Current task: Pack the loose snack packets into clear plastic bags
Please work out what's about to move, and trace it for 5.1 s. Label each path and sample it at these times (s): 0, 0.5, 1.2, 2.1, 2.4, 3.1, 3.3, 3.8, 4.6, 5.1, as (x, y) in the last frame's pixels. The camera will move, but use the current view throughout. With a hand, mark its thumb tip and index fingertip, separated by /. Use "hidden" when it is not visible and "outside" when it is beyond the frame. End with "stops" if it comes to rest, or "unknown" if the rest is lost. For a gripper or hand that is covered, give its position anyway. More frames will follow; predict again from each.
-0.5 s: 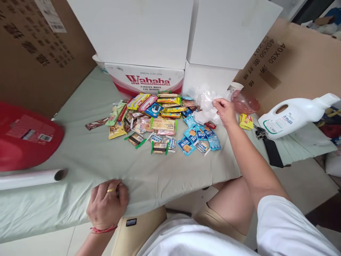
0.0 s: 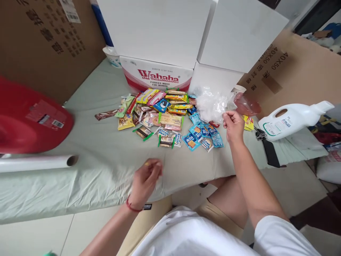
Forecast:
clear plastic bag: (220, 112) (200, 142) (217, 159) (190, 168) (193, 169) (185, 170) (187, 164) (183, 163) (177, 171) (185, 169)
left hand: (161, 164)/(161, 165) (185, 146)/(182, 145) (211, 159)/(207, 167) (178, 163)/(174, 166) (179, 169)/(176, 168) (177, 164)/(178, 164) (175, 158)/(171, 157) (168, 155)/(166, 164) (169, 158)/(173, 162) (152, 149)/(158, 152)
right hand: (222, 116)/(222, 117) (216, 145)/(217, 147) (222, 168)/(223, 168) (205, 171)/(206, 174) (214, 159)/(211, 160) (189, 169)/(188, 172) (189, 160)/(189, 161) (203, 157)/(203, 159) (180, 157)/(175, 154) (216, 159)/(214, 158)

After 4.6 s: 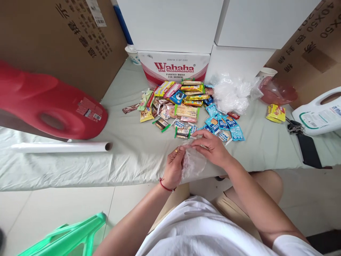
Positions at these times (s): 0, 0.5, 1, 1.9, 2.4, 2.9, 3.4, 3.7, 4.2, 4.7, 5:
clear plastic bag: (193, 160) (201, 159) (204, 157) (191, 155) (190, 161) (195, 154) (194, 157) (199, 160) (172, 183) (167, 173) (174, 179)
left hand: (185, 146)/(189, 151) (169, 137)/(175, 141) (173, 138)/(180, 139) unknown
right hand: (196, 147)/(191, 143) (235, 152)/(232, 151) (186, 173)/(182, 163) (194, 152)/(195, 154) (218, 148)/(220, 152) (221, 136)/(223, 137) (209, 150)/(216, 141) (212, 151)/(214, 144) (168, 155)/(164, 154) (160, 155)/(162, 158) (182, 161)/(181, 157)

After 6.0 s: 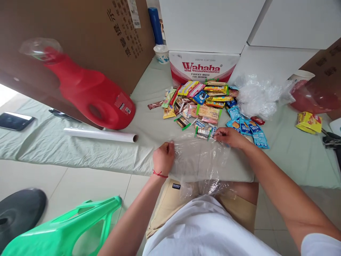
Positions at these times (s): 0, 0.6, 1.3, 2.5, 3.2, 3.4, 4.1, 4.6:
clear plastic bag: (201, 164) (204, 162) (206, 166) (214, 163) (210, 164) stops
green-edged cracker packets: (208, 112) (208, 112) (208, 112) (208, 112) (223, 120) (236, 107) (214, 114) (212, 77)
left hand: (172, 143)/(170, 154) (176, 143)/(174, 154) (186, 159)/(190, 156) (185, 148)/(182, 136) stops
right hand: (213, 138)/(215, 139) (183, 180)/(178, 172) (181, 182)/(171, 177) (236, 138)/(234, 138) (222, 128)/(227, 121) (229, 117)/(236, 111) (214, 123)/(215, 115) (210, 86)/(214, 79)

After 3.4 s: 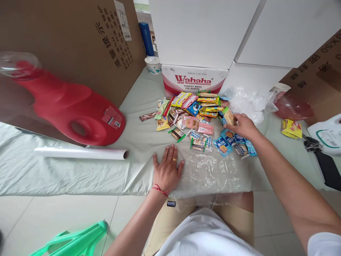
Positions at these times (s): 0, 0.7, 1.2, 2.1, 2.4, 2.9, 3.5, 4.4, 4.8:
clear plastic bag: (210, 176) (210, 176) (210, 176) (210, 176) (210, 176) (210, 176) (210, 176) (204, 180) (205, 187)
green-edged cracker packets: (229, 117) (208, 124) (204, 89) (211, 96) (209, 149) (199, 172) (199, 172) (202, 172) (201, 174)
right hand: (223, 127)/(229, 120) (209, 133)/(209, 125) (203, 97)/(206, 90) (210, 104)/(213, 95) (211, 159)/(207, 138) (202, 183)/(197, 164) (202, 181)/(198, 163) (209, 160)/(204, 159) (217, 179)/(209, 177)

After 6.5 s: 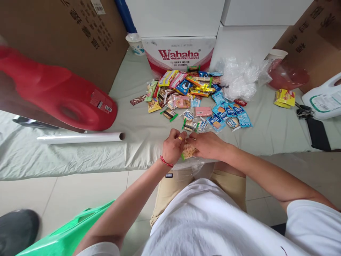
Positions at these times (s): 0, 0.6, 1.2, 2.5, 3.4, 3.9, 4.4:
clear plastic bag: (196, 156) (199, 153) (202, 153) (201, 150) (186, 147) (188, 145) (199, 142)
green-edged cracker packets: (190, 151) (189, 146) (193, 144) (198, 142) (193, 143) (194, 143) (197, 142)
left hand: (183, 137)/(187, 134) (182, 134)/(186, 132) (183, 134)/(186, 132) (188, 157)/(198, 148) (179, 155)/(174, 141) (170, 142)/(167, 139) (174, 142)/(174, 144)
right hand: (194, 152)/(189, 142) (193, 151)/(188, 142) (198, 150)/(190, 139) (217, 173)/(212, 167) (196, 132)/(197, 134) (197, 133)/(197, 135) (227, 121)/(219, 120)

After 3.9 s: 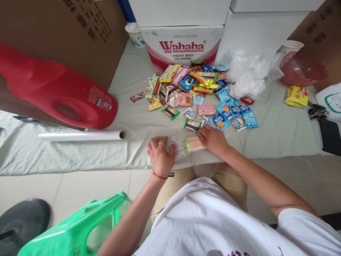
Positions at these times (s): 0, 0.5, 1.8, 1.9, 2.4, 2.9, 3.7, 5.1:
clear plastic bag: (189, 146) (201, 143) (214, 142) (214, 142) (216, 147) (200, 145) (197, 142) (201, 129)
green-edged cracker packets: (196, 144) (199, 143) (203, 143) (203, 142) (202, 145) (198, 144) (196, 142) (201, 129)
left hand: (171, 142)/(168, 139) (176, 142)/(175, 144) (201, 150)/(199, 138) (201, 150)/(198, 138) (198, 152)/(199, 140) (201, 155)/(202, 147) (200, 160)/(208, 149) (199, 136)/(198, 128)
right hand: (199, 133)/(199, 135) (231, 121)/(224, 120) (226, 134)/(228, 135) (230, 131)/(230, 132) (245, 141)/(239, 138) (206, 142)/(206, 146) (206, 146)/(202, 135) (232, 142)/(225, 137)

